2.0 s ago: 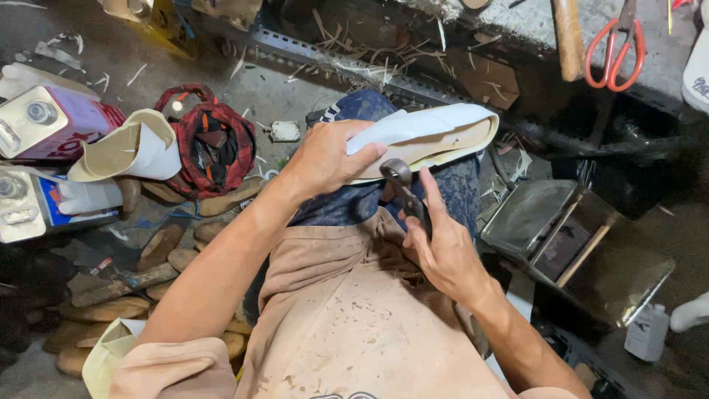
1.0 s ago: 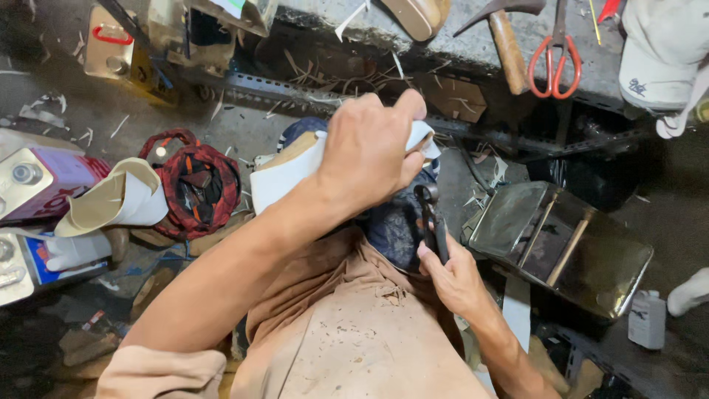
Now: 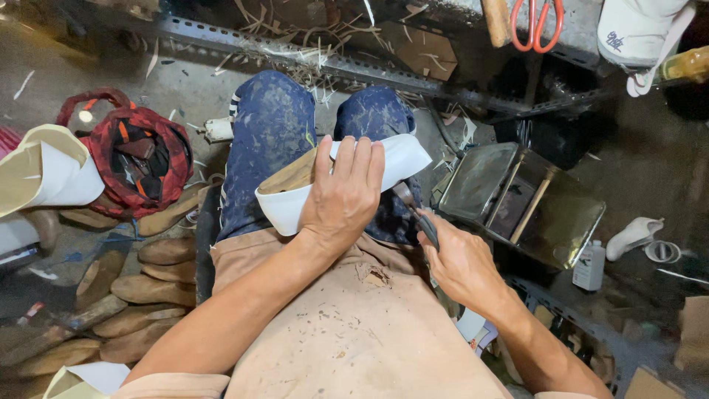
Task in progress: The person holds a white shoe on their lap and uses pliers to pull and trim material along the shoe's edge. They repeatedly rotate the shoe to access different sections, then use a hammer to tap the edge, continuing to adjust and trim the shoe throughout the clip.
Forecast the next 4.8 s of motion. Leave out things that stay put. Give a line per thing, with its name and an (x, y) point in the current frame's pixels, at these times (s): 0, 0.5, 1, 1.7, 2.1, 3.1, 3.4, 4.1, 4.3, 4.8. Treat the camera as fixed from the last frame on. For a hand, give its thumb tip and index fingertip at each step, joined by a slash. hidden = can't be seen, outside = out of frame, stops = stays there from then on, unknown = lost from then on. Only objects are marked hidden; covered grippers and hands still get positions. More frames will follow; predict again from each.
white shoe on wooden last: (343, 181) (344, 181) (344, 168) (344, 144) (343, 149) (340, 150) (343, 150) (342, 159) (342, 164) (344, 136)
metal pincer pliers: (418, 216) (418, 216) (419, 200) (411, 183) (428, 181) (428, 164) (423, 193) (414, 186) (416, 198) (411, 165)
left hand: (372, 166)/(377, 143) (372, 165)/(377, 143) (370, 167)/(376, 135) (374, 162)/(385, 121) (376, 162)/(383, 125) (375, 159)/(376, 113) (380, 161)/(382, 125) (374, 166)/(385, 127) (369, 172)/(382, 134) (374, 152)/(377, 116)
right hand: (428, 242)/(419, 212) (422, 238)/(416, 213) (422, 223)/(419, 213) (409, 206)/(405, 206) (438, 212)/(429, 184) (423, 181)/(423, 197) (422, 206)/(400, 207) (420, 213)/(414, 197) (417, 220)/(414, 220) (408, 186)/(413, 200)

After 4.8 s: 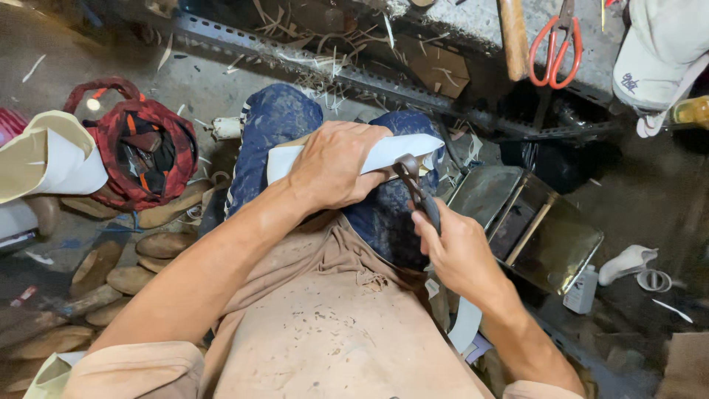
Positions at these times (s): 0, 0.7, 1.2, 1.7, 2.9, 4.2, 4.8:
white shoe on wooden last: (354, 158) (363, 147) (365, 153) (361, 177) (360, 179) (362, 222) (337, 182)
metal pincer pliers: (419, 193) (417, 178) (417, 183) (413, 220) (410, 195) (470, 212) (437, 221)
left hand: (383, 176)/(389, 142) (389, 163)/(402, 125) (391, 168)/(408, 128) (387, 200)/(405, 163) (392, 182)/(401, 150) (313, 258)/(289, 201) (305, 146)/(335, 133)
right hand: (414, 214)/(417, 228) (414, 195)/(413, 217) (412, 194)/(408, 210) (413, 230)/(415, 239) (410, 216)/(421, 180) (442, 221)/(441, 216) (432, 218)/(419, 217)

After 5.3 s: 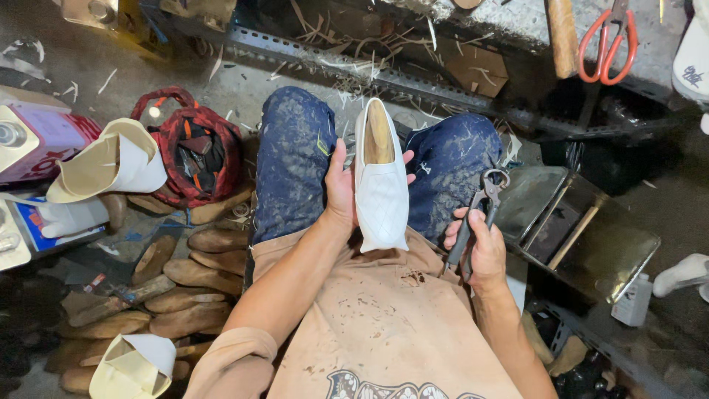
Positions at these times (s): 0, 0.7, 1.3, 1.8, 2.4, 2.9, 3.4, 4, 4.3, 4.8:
white shoe on wooden last: (381, 177) (383, 178) (381, 175) (382, 175) (388, 189) (387, 187) (394, 181) (375, 192) (376, 189) (399, 150)
metal pincer pliers: (476, 216) (479, 216) (480, 215) (480, 214) (477, 216) (476, 216) (479, 214) (476, 215) (476, 214) (547, 233)
left hand: (339, 142)/(381, 134) (343, 140)/(385, 130) (338, 139)/(385, 132) (340, 138)/(386, 131) (348, 151)/(412, 139) (349, 149)/(410, 138) (315, 217)/(334, 93) (328, 168)/(401, 159) (327, 164)/(406, 161) (417, 199)/(406, 129)
right hand: (473, 213)/(457, 214) (474, 213)/(459, 214) (473, 214)/(459, 213) (474, 213)/(459, 213) (474, 213)/(457, 214) (473, 212)/(456, 214) (475, 212)/(460, 212) (473, 212)/(457, 211) (473, 212)/(457, 212) (569, 240)/(521, 222)

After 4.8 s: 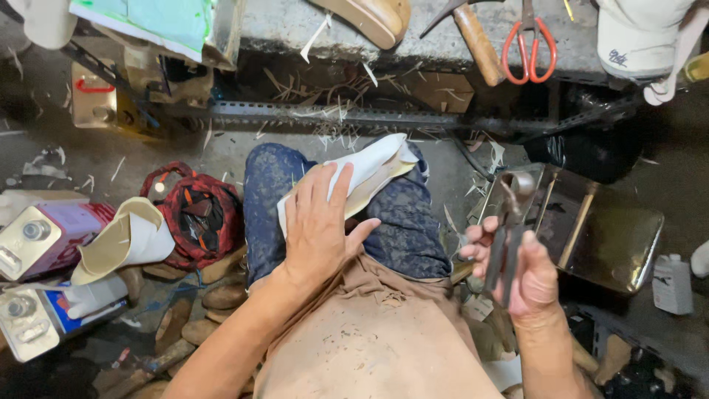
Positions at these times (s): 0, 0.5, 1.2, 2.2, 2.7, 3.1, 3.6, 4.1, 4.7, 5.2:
white shoe on wooden last: (349, 183) (365, 176) (375, 194) (377, 194) (361, 188) (359, 196) (355, 194) (371, 221) (363, 198) (366, 207)
metal pincer pliers: (507, 231) (456, 228) (421, 172) (430, 148) (507, 179) (437, 224) (454, 207) (468, 243) (442, 212) (449, 226)
left hand: (377, 222)/(349, 164) (396, 144)/(378, 155) (347, 152)/(343, 160) (385, 168)/(342, 146) (388, 204)/(392, 160) (397, 182)/(381, 174) (396, 186)/(392, 167) (419, 229)/(416, 195) (398, 202)/(399, 170) (405, 203)/(414, 173)
right hand: (527, 233)/(484, 225) (440, 253)/(439, 239) (384, 195)/(413, 185) (412, 168)/(416, 162) (479, 195)/(476, 175) (427, 230)/(432, 250) (456, 216)/(451, 231) (471, 256)/(451, 250) (439, 223)/(433, 236) (471, 248)/(454, 212)

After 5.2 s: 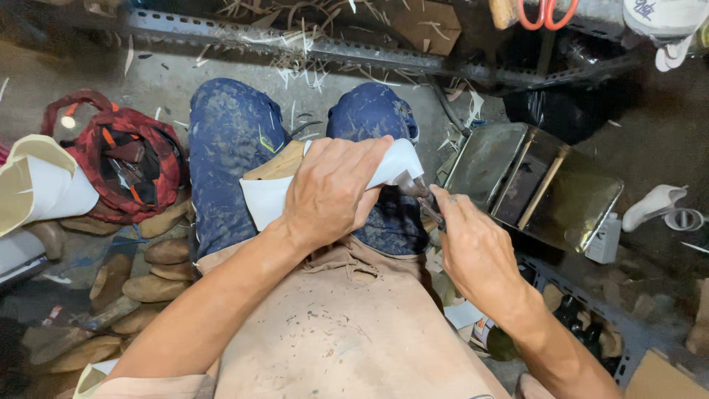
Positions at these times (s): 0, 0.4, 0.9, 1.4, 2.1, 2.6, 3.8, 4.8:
white shoe on wooden last: (332, 181) (328, 169) (331, 159) (334, 157) (330, 171) (330, 165) (286, 176) (294, 205)
metal pincer pliers: (428, 202) (422, 194) (419, 192) (413, 186) (409, 195) (429, 180) (344, 230) (345, 294)
left hand: (382, 178)/(396, 142) (374, 175)/(388, 131) (373, 169)/(391, 126) (378, 166)/(395, 121) (395, 166)/(386, 145) (382, 150)/(370, 139) (268, 232)/(226, 185) (274, 262)/(269, 237)
right hand: (449, 229)/(435, 187) (429, 222)/(416, 210) (421, 216)/(412, 211) (416, 201)/(409, 191) (411, 209)/(407, 205) (426, 208)/(446, 164) (349, 255)/(354, 260) (345, 310)/(359, 314)

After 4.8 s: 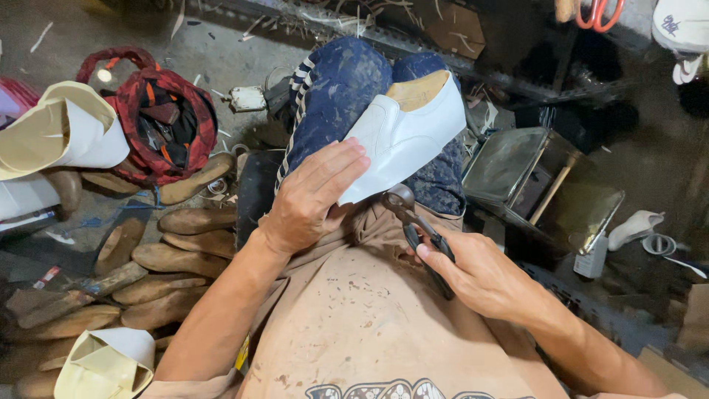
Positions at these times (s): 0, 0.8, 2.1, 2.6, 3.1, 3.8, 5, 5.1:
white shoe on wooden last: (397, 137) (404, 130) (394, 51) (396, 52) (400, 62) (403, 86) (403, 101) (403, 100)
metal pincer pliers: (419, 235) (419, 210) (410, 150) (406, 146) (403, 142) (398, 168) (391, 132) (403, 124)
left hand: (362, 194)/(371, 163) (366, 180)/(368, 149) (357, 86)/(359, 55) (360, 81)/(347, 56) (361, 87)/(335, 60) (360, 145)/(365, 97) (366, 131)/(362, 108) (362, 130)/(361, 107)
right hand: (422, 248)/(428, 257) (423, 234)/(423, 239) (410, 164)/(410, 152) (405, 156)/(399, 149) (398, 148)/(395, 149) (400, 171)/(403, 183) (409, 162)/(400, 126) (416, 158)/(414, 118)

